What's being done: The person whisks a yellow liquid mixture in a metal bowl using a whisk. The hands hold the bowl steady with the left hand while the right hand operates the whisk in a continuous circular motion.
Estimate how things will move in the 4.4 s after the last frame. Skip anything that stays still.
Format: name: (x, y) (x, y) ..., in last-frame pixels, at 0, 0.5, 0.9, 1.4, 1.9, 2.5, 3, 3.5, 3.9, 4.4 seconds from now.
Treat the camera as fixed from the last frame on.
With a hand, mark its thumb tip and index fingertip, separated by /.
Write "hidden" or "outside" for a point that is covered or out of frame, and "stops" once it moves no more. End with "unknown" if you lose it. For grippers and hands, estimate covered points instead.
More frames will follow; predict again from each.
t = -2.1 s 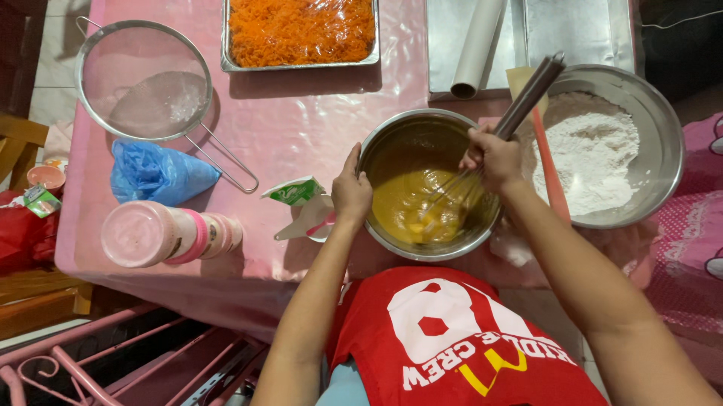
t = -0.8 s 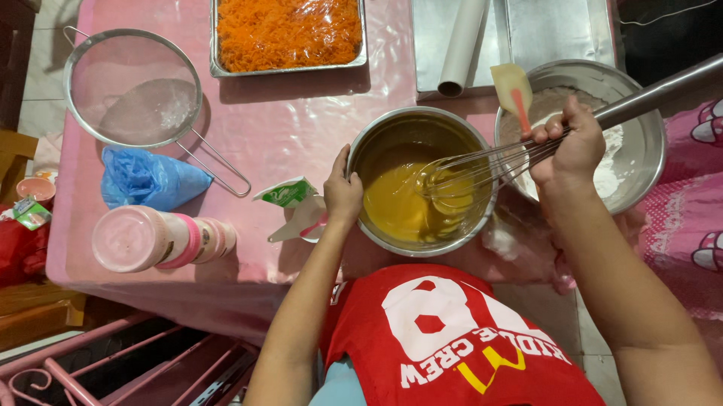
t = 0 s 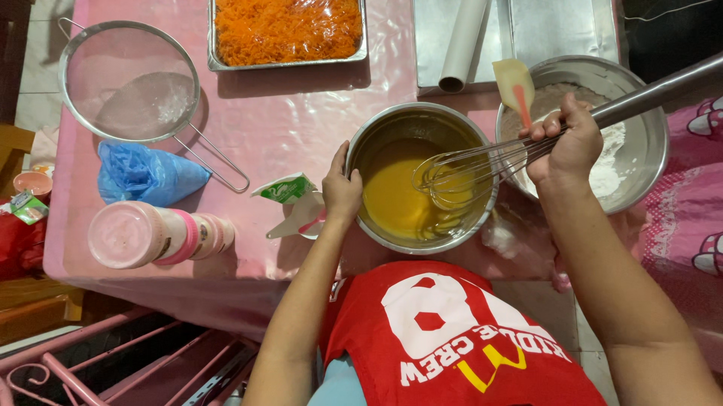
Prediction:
metal balloon whisk: (561, 132) (562, 132) (561, 133) (561, 135) (538, 144) (453, 133) (459, 103) (507, 96) (436, 126) (467, 112)
right hand: (568, 95)/(568, 112) (572, 95)/(577, 114) (569, 97)/(572, 114) (568, 100)/(570, 119) (536, 112)/(538, 130) (433, 114)/(437, 131) (464, 71)/(461, 90) (491, 65)/(497, 85) (413, 105)/(419, 121) (470, 79)/(468, 96)

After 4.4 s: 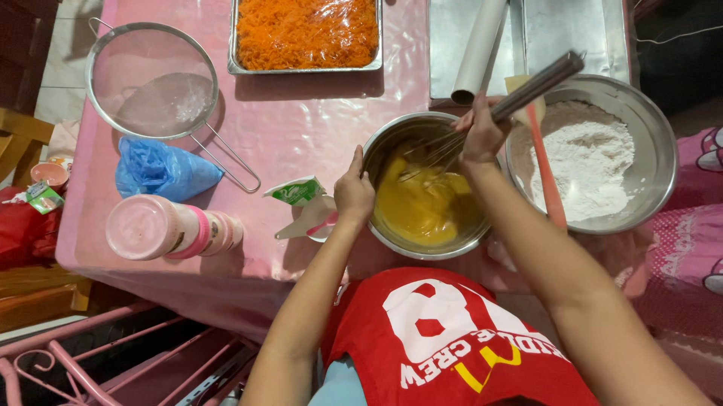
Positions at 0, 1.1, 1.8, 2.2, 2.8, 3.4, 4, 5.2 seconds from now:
metal balloon whisk: (480, 123) (508, 152) (591, 127) (589, 131) (586, 135) (587, 136) (580, 135) (525, 122)
right hand: (484, 91)/(481, 107) (488, 136)/(494, 148) (608, 78)/(609, 104) (601, 84)/(599, 109) (596, 93)/(595, 115) (598, 92)/(599, 119) (587, 91)/(587, 114) (511, 91)/(509, 110)

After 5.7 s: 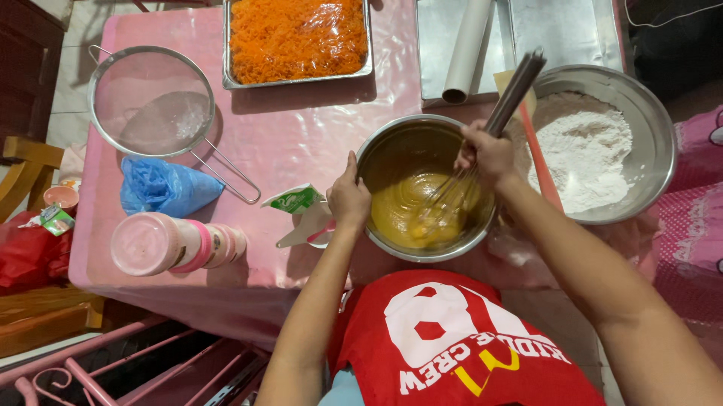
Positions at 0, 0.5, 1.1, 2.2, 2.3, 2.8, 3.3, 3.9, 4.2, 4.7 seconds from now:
metal balloon whisk: (483, 144) (464, 148) (477, 141) (496, 122) (506, 113) (479, 148) (471, 145) (564, 113) (562, 117) (561, 119)
right hand: (463, 125)/(469, 140) (445, 127)/(448, 145) (478, 112)/(478, 128) (476, 99)/(479, 118) (493, 80)/(491, 99) (456, 134)/(465, 149) (461, 120)/(459, 144) (566, 72)/(564, 103) (566, 75)/(567, 104) (564, 78)/(565, 106)

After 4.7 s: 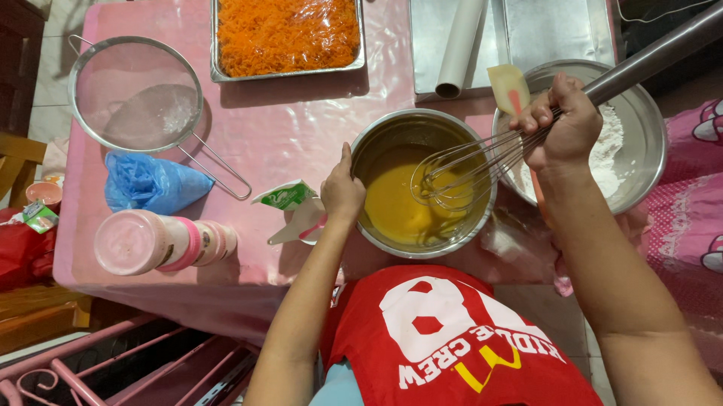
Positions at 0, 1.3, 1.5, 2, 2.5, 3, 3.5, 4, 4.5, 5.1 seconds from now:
metal balloon whisk: (556, 115) (455, 138) (467, 150) (478, 141) (498, 140) (461, 145) (512, 168) (512, 174) stops
right hand: (559, 73)/(560, 101) (443, 111)/(445, 129) (446, 133)/(453, 146) (475, 113)/(474, 129) (473, 122)/(480, 138) (447, 122)/(448, 139) (498, 144)/(501, 160) (508, 148)/(507, 164) stops

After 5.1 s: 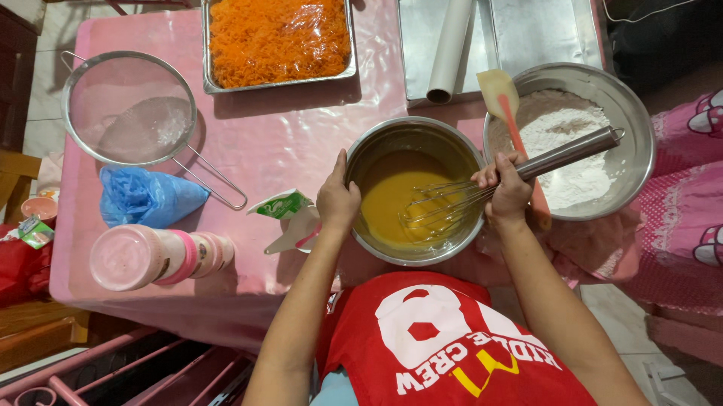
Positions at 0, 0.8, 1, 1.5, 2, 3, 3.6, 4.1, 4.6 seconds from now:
metal balloon whisk: (506, 179) (506, 178) (507, 177) (505, 176) (506, 176) (473, 179) (467, 148) (453, 154) (458, 132)
right hand: (502, 152)/(503, 167) (501, 151)/(503, 166) (501, 151)/(502, 167) (499, 150)/(503, 164) (494, 153)/(501, 168) (449, 164)/(459, 175) (448, 131)/(450, 150) (437, 136)/(439, 154) (460, 104)/(458, 121)

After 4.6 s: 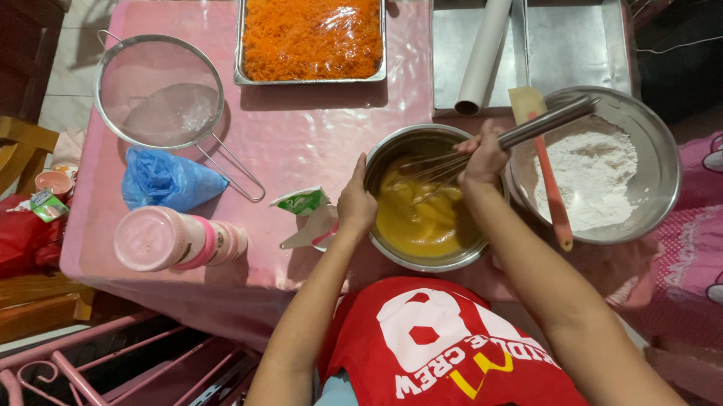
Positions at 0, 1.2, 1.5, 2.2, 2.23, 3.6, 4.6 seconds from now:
metal balloon whisk: (486, 148) (514, 153) (490, 160) (561, 156) (561, 156) (487, 188) (530, 141)
right hand: (492, 120)/(487, 137) (494, 133)/(496, 148) (493, 132)/(490, 145) (562, 124)/(562, 147) (561, 124)/(560, 147) (467, 171)/(470, 184) (520, 113)/(524, 128)

